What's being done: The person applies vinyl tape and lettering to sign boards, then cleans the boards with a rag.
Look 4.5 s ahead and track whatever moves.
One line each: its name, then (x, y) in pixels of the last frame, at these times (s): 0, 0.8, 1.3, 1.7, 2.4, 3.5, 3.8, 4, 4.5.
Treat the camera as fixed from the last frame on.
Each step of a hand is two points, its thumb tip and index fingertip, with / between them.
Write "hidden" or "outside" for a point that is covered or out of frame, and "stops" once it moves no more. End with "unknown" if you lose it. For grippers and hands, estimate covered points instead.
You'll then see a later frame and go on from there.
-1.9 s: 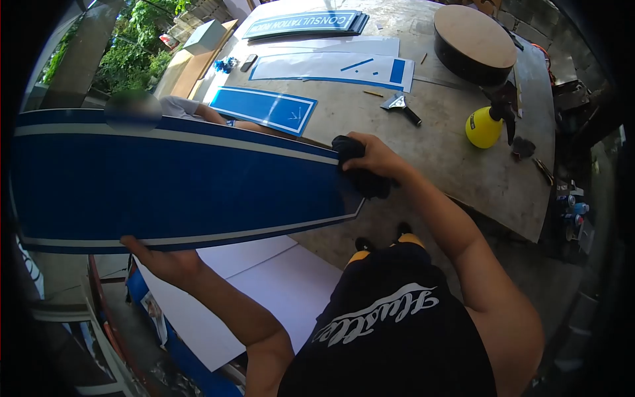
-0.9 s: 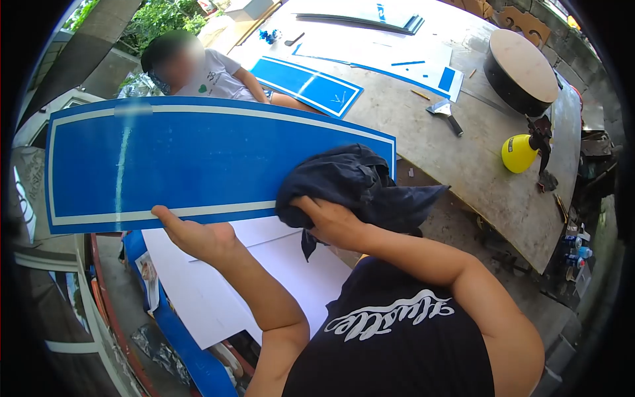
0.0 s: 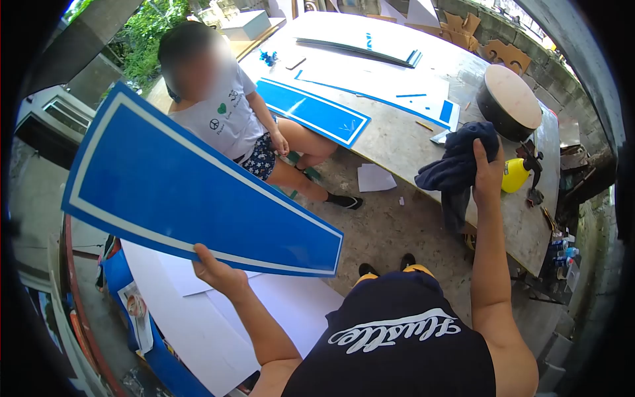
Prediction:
long blue sign board with white border: (203, 203) (333, 180) (424, 134) (441, 172) (524, 92) (501, 95) (495, 98) (507, 99) (507, 99)
dark navy rag: (458, 167) (419, 134) (419, 134) (419, 134) (419, 134) (411, 129) (411, 128) (412, 130) (439, 124)
left hand: (197, 246)/(200, 236) (294, 237)/(300, 234) (378, 175)/(389, 191) (384, 190)/(389, 186) (417, 151)/(402, 132) (410, 148)/(402, 142) (409, 145)/(402, 140) (405, 144)/(400, 142) (428, 133)/(429, 140)
right hand: (476, 140)/(477, 132) (371, 230)/(368, 210) (459, 209)/(455, 202) (514, 213)/(517, 211) (584, 139)/(587, 144) (518, 80)/(517, 80) (514, 78)/(516, 77) (521, 63)/(524, 58) (472, 147)/(466, 131)

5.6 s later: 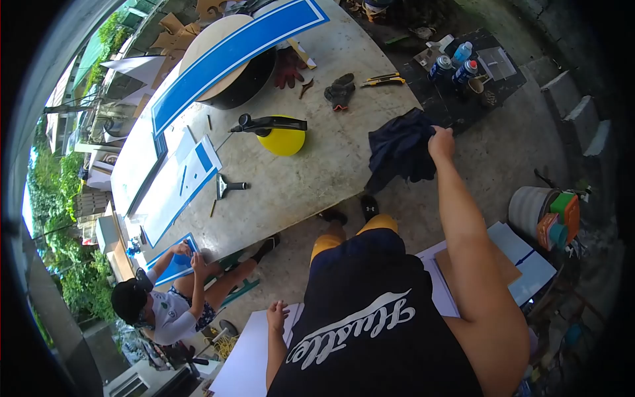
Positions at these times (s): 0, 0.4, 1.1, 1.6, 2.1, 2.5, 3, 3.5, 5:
dark navy rag: (402, 149) (401, 118) (339, 184) (246, 227) (213, 226) (206, 212) (207, 234) (236, 237) (201, 230)
left hand: (281, 301)/(283, 301) (292, 281)/(293, 278) (293, 292)/(296, 291) (270, 315)/(275, 313) (266, 334)/(271, 331) (275, 341)/(281, 339) (249, 327)/(255, 325) (265, 322)/(270, 320) (270, 318)/(274, 316)
right hand: (435, 134)/(433, 127) (387, 142)/(390, 121) (334, 205)/(333, 185) (250, 243)/(245, 228) (215, 239)/(210, 225) (207, 223)/(200, 212) (222, 256)/(212, 252) (254, 256)/(248, 252) (214, 241)/(200, 224)

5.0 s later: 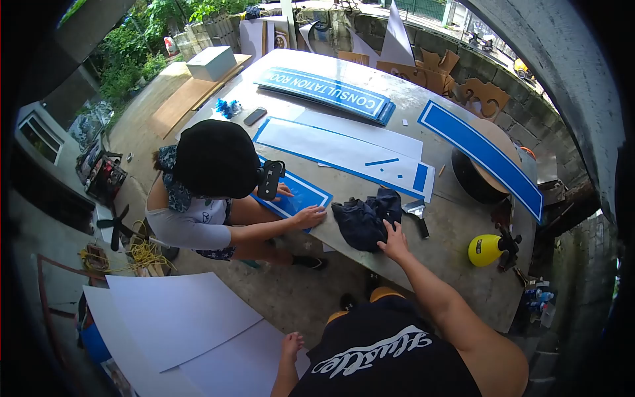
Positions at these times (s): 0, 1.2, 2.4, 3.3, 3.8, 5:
dark navy rag: (366, 218) (375, 196) stops
left hand: (296, 333)/(299, 334) (301, 324)/(304, 325) (306, 326)/(309, 327) (350, 357)/(350, 357) (337, 369)/(339, 368) (306, 381)/(308, 379)
right hand: (379, 245)/(386, 220) (376, 212)/(373, 197) (420, 298)/(418, 292) (433, 291)/(429, 286) (411, 310)/(408, 303) (367, 309)/(365, 305)

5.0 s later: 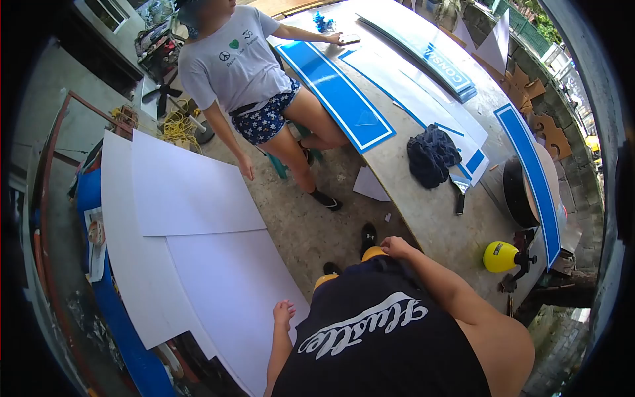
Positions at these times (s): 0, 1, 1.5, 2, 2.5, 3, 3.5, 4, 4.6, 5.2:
metal squeegee with black handle: (460, 191) (460, 191) (460, 191) (461, 190) (428, 132) (365, 127) (376, 124) (371, 124) (368, 123) (380, 127)
left hand: (286, 300)/(288, 300) (365, 165)/(357, 149) (370, 141)/(360, 126) (357, 155)/(353, 149) (347, 157)/(343, 153) (360, 156)/(357, 141) (360, 155)/(357, 140) (360, 154)/(356, 141) (359, 147)/(354, 135) (362, 136)/(354, 123)
right hand: (383, 250)/(382, 246) (446, 216)/(444, 215) (446, 184)/(445, 183) (456, 201)/(465, 202) (446, 141)/(438, 130) (378, 123)/(370, 125) (388, 119)/(380, 123) (381, 120)/(377, 122) (380, 123)/(380, 125) (394, 131)/(388, 127)

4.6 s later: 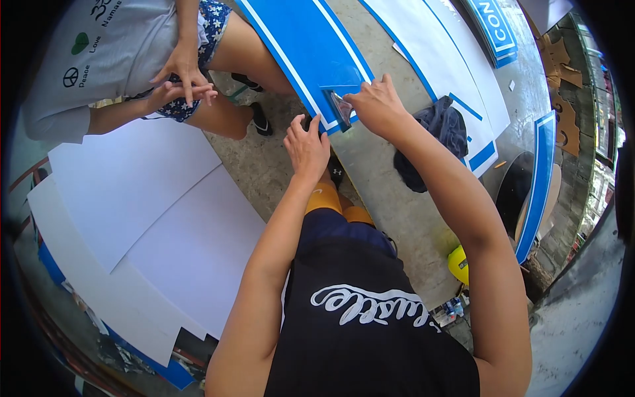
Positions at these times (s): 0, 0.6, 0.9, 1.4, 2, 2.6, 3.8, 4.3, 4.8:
metal squeegee with black handle: (341, 107) (362, 117) (358, 119) (351, 110) (346, 106) (334, 110) (320, 105) (330, 113) (347, 104)
left hand: (323, 136)/(317, 114) (329, 113)/(318, 89) (309, 113)/(309, 95) (308, 115)/(311, 98) (309, 113)/(310, 99) (322, 108)/(312, 95) (310, 92)/(310, 84) (309, 108)/(306, 99) (325, 113)/(321, 97)
right hand: (364, 106)/(363, 109) (385, 128)/(377, 113) (363, 142)/(372, 123) (352, 133)/(364, 114) (341, 126)/(358, 113) (321, 123)/(327, 126) (303, 106)/(300, 113) (315, 126)/(315, 130) (342, 116)/(346, 121)

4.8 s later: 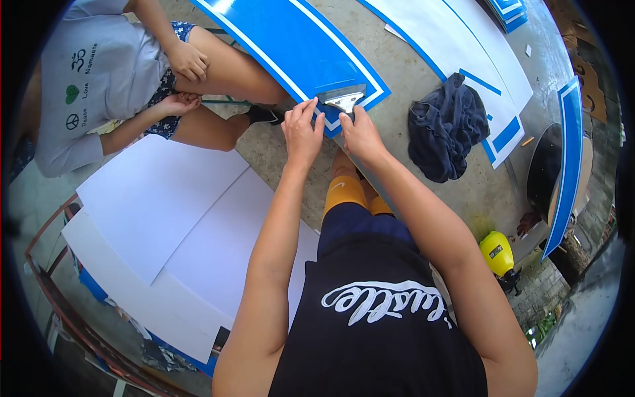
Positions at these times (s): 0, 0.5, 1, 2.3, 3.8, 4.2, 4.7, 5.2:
metal squeegee with black handle: (344, 101) (345, 101) (407, 141) (466, 193) (494, 181) (527, 174) (515, 145) (530, 183)
left hand: (323, 116)/(316, 100) (326, 131)/(318, 113) (336, 116)/(324, 91) (309, 212)/(304, 205) (308, 241)/(305, 233) (303, 248)/(300, 242) (305, 243)/(302, 234) (307, 250)/(306, 246)
right hand: (341, 115)/(348, 119) (344, 115)/(351, 118) (408, 158)/(407, 162) (454, 193)/(450, 191) (467, 176)/(474, 162) (524, 174)/(517, 164) (508, 150)/(517, 146) (388, 235)/(390, 221)

